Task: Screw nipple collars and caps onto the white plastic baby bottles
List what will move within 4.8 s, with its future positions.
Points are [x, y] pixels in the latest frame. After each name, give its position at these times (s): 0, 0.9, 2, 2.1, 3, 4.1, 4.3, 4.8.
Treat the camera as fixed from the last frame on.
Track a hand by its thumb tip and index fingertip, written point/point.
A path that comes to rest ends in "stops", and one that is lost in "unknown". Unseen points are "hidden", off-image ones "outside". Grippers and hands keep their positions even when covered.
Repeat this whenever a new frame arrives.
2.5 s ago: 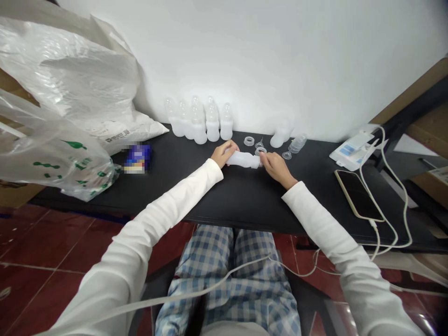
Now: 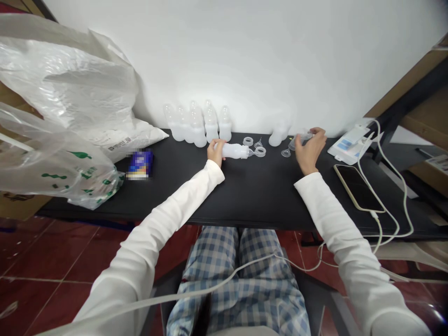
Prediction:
white plastic baby bottle: [232, 150] [231, 153] [243, 153] [244, 153] [234, 134] stops
screw collar with nipple: [247, 152] [246, 155] [259, 153] [260, 152] [235, 122] stops
translucent screw collar: [248, 141] [248, 141] [248, 141] [248, 141] [248, 141] [246, 148] [243, 146] [251, 151]
clear plastic bottle cap: [305, 137] [253, 155] [264, 153] [265, 152] [236, 116] stops
left hand: [224, 140]/[224, 143] [225, 142]/[225, 146] [241, 148]/[238, 147] [244, 155]/[240, 147] [236, 142]/[228, 137] [249, 154]/[245, 151] [242, 138]/[235, 142] [249, 141]/[246, 147]
right hand: [297, 133]/[306, 129] [249, 164]/[247, 155] [265, 140]/[267, 152] [268, 140]/[269, 151] [254, 153]/[253, 145] [259, 145]/[255, 142] [260, 145]/[256, 141] [252, 150]/[254, 153]

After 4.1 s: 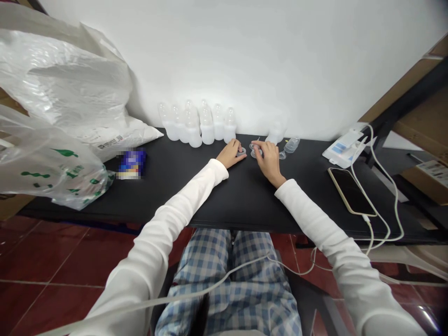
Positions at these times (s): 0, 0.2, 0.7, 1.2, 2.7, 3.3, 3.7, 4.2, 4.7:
translucent screw collar: [242, 149] [238, 148] [246, 152] [248, 150] stops
clear silicone nipple: [253, 147] [252, 148] [248, 152] stops
left hand: [245, 155]/[241, 152] [238, 139]/[231, 143] [245, 142]/[242, 149] [250, 150]/[247, 148] [249, 153]/[247, 152] [249, 154]/[244, 149] [249, 156]/[246, 151] [248, 150]/[244, 148] [249, 154]/[245, 150]
right hand: [255, 146]/[251, 143] [255, 147]/[251, 143] [247, 151]/[250, 154] [249, 150]/[254, 145] [247, 151]/[252, 156] [249, 151]/[251, 149] [248, 150]/[254, 151] stops

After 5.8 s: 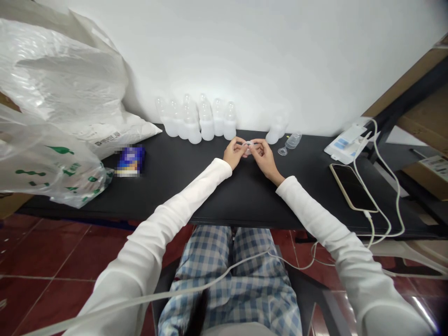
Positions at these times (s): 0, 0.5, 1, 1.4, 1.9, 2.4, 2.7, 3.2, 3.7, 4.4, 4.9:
white plastic baby bottle: [273, 134] [273, 134] [274, 131] [262, 137] [239, 145] [235, 150] [232, 153] [236, 149] [238, 150] [238, 150] [237, 154]
translucent screw collar: [248, 145] [249, 148] [293, 144] [289, 143] [256, 146] [253, 148] [251, 149] [253, 148] [253, 150] [252, 153] [251, 155]
clear silicone nipple: [248, 147] [250, 148] [254, 148] [256, 148] [260, 148] [257, 148] [256, 149] [258, 148] [259, 149] hidden hidden
left hand: [250, 145]/[244, 144] [247, 148]/[246, 144] [278, 140]/[270, 126] [263, 147]/[260, 134] [239, 152]/[240, 137] [237, 145]/[235, 146] [231, 139]/[233, 151] [241, 159]/[240, 143] [240, 159]/[241, 142] [236, 150]/[244, 147] [241, 163]/[242, 146]
right hand: [249, 146]/[251, 142] [252, 144]/[255, 146] [288, 136]/[289, 138] [284, 136]/[286, 132] [254, 149]/[255, 143] [258, 150]/[255, 156] [254, 150]/[251, 151] [255, 148]/[252, 145] [250, 155]/[251, 140] [254, 145]/[254, 163] [248, 158]/[252, 155]

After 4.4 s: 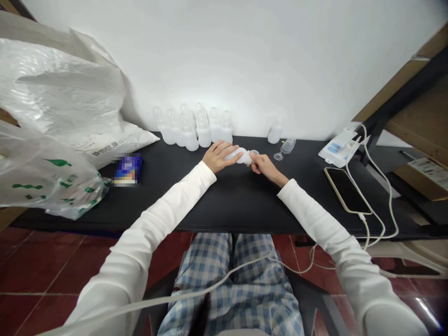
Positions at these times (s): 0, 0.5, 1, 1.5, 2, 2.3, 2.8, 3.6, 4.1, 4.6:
white plastic baby bottle: [235, 156] [234, 160] [237, 158] [232, 155] [228, 155] [229, 158] [225, 162] [226, 164] [234, 155] [216, 142]
translucent screw collar: [249, 159] [248, 161] [252, 159] [246, 153] [243, 153] [244, 157] [244, 154] [243, 162] [248, 155] [215, 130]
clear silicone nipple: hidden hidden [259, 159] [252, 151] [249, 152] [250, 155] [251, 151] [250, 161] hidden hidden
clear plastic bottle cap: [290, 145] [290, 145] [290, 145] [293, 139] [253, 151] [251, 155] [252, 151] [252, 161] [256, 154] [215, 123]
left hand: [233, 156]/[240, 153] [238, 168]/[239, 152] [240, 166]/[242, 149] [236, 161]/[233, 146] [233, 162]/[232, 146] [235, 163]/[233, 153] [229, 148]/[238, 162] [235, 149]/[236, 163] [238, 162]/[236, 147] [222, 146]/[208, 136]
right hand: [250, 151]/[251, 168] [244, 164]/[248, 160] [270, 142]/[261, 145] [289, 135]/[295, 133] [257, 150]/[259, 147] [252, 155]/[247, 150] [250, 155]/[244, 145] [242, 162]/[245, 156] [262, 141]/[257, 153] [271, 152]/[271, 148]

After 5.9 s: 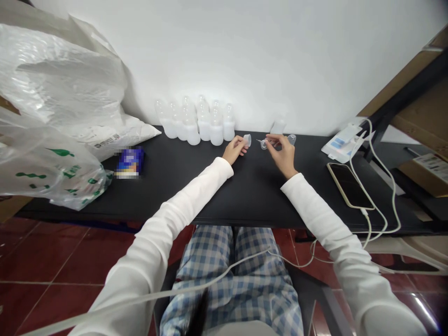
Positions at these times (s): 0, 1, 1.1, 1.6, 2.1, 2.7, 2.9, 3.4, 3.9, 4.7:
translucent screw collar: [247, 141] [254, 149] [255, 149] [252, 149] [252, 151] [251, 150] [253, 146] stops
clear silicone nipple: [263, 144] [256, 149] [255, 149] [252, 150] [252, 152] [251, 152] [253, 147] stops
left hand: [246, 140]/[245, 144] [252, 145]/[248, 146] stops
right hand: [266, 141]/[264, 137] [254, 148]/[260, 146] [254, 148]/[261, 147] [257, 147]/[259, 144] [254, 148]/[256, 148] [253, 147]/[256, 147] [253, 148]/[256, 145] [249, 147]/[257, 146] [257, 143]/[256, 141] [255, 145]/[257, 145]

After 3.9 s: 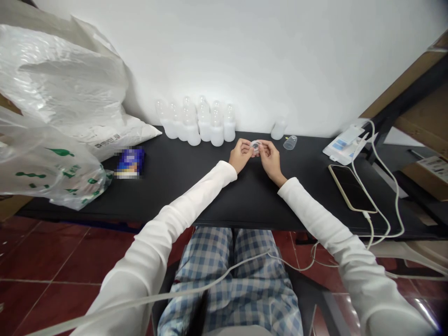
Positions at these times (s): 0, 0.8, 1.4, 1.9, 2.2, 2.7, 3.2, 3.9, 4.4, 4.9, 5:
white plastic baby bottle: [279, 130] [279, 130] [279, 130] [279, 130] [279, 130] [279, 130] [279, 130] [279, 129] [275, 139] [231, 147] [229, 143]
translucent screw collar: [255, 146] [255, 147] [254, 147] [255, 146] [254, 148] [254, 150] [249, 148] [292, 142] [273, 146] [253, 150] [250, 151]
left hand: [256, 148]/[249, 145] [254, 149]/[251, 145] [255, 151]/[250, 147] [255, 150]/[250, 146] [254, 151]/[249, 149] [255, 149]/[249, 150] [247, 149]/[243, 144] [275, 142]/[271, 129] [275, 150]/[270, 141] [222, 148]/[222, 140] [220, 145]/[221, 136]
right hand: [258, 144]/[257, 142] [256, 146]/[257, 146] [252, 150]/[258, 146] [253, 150]/[257, 145] [251, 150]/[257, 147] [254, 147]/[258, 149] [252, 150]/[259, 148] [286, 132]/[287, 136] unknown

